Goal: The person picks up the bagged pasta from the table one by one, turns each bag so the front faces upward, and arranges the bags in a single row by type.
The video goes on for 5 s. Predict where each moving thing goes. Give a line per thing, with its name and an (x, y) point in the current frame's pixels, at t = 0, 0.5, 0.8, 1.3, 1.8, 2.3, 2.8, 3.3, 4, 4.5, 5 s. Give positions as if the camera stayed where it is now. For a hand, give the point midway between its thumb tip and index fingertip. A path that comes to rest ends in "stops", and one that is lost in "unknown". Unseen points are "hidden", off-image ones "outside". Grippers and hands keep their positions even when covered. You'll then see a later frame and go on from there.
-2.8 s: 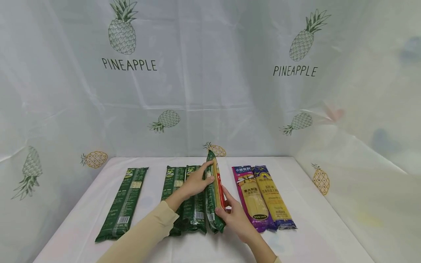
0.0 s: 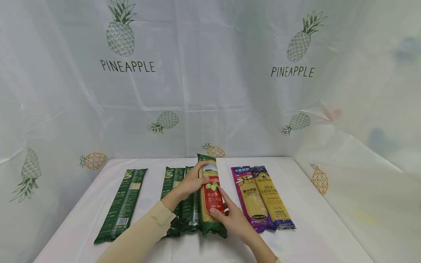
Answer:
green pasta bag with red front label: (210, 195) (212, 197) (212, 197) (215, 196) (224, 198) (228, 197) stops
left hand: (210, 172) (210, 173) (211, 172) (212, 172) (220, 174) (224, 176) (224, 178) stops
right hand: (215, 199) (219, 201) (220, 200) (221, 200) (230, 203) (235, 200) (234, 200) (234, 202) (234, 205) stops

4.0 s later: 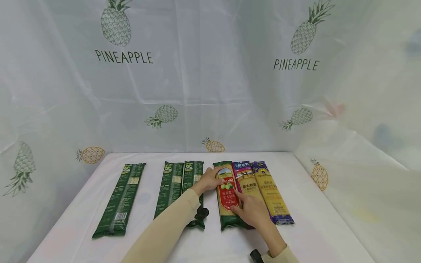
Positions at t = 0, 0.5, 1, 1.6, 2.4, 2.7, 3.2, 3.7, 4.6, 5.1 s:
left hand: (224, 175) (224, 175) (224, 175) (214, 170) (189, 171) (187, 171) (190, 173) (193, 173) (195, 169) (199, 163)
right hand: (234, 202) (233, 203) (234, 202) (234, 202) (205, 203) (200, 203) (196, 206) (199, 205) (201, 204) (211, 195)

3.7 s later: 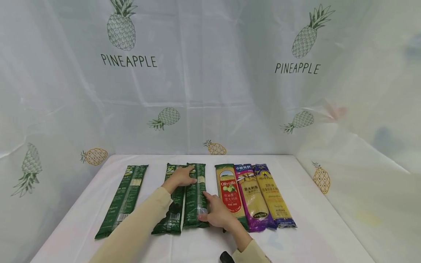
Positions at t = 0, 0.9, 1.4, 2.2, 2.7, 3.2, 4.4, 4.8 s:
green pasta bag with red front label: (195, 195) (198, 195) (202, 193) (207, 193) stops
left hand: (195, 175) (197, 171) (200, 165) (207, 167) (208, 169) (203, 168) (207, 168) (208, 171)
right hand: (201, 207) (202, 206) (212, 196) stops

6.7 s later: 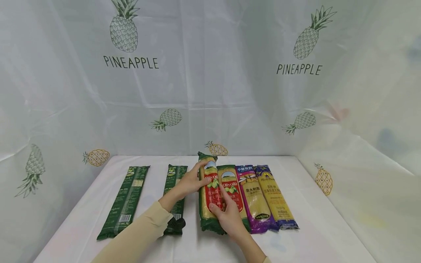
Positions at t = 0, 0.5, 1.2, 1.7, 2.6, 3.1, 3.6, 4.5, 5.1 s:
left hand: (210, 172) (205, 171) (206, 171) (204, 170) (206, 178) (206, 179) (207, 180) (208, 180) (203, 179)
right hand: (215, 196) (216, 194) (216, 197) (215, 196) (215, 199) (214, 202) (215, 206) stops

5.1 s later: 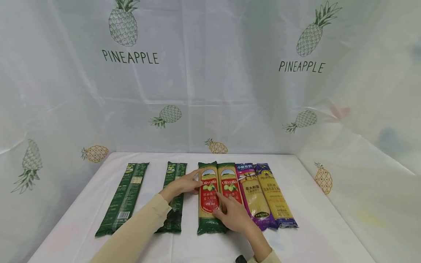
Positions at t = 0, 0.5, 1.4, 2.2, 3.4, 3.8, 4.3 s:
green pasta bag with red front label: (173, 197) (173, 197) (173, 197) (172, 196) (202, 192) (206, 191) (206, 189)
left hand: (202, 177) (194, 176) (164, 176) (172, 176) (198, 164) (200, 166) (204, 167)
right hand: (215, 205) (216, 203) (176, 206) (173, 209) (212, 195) stops

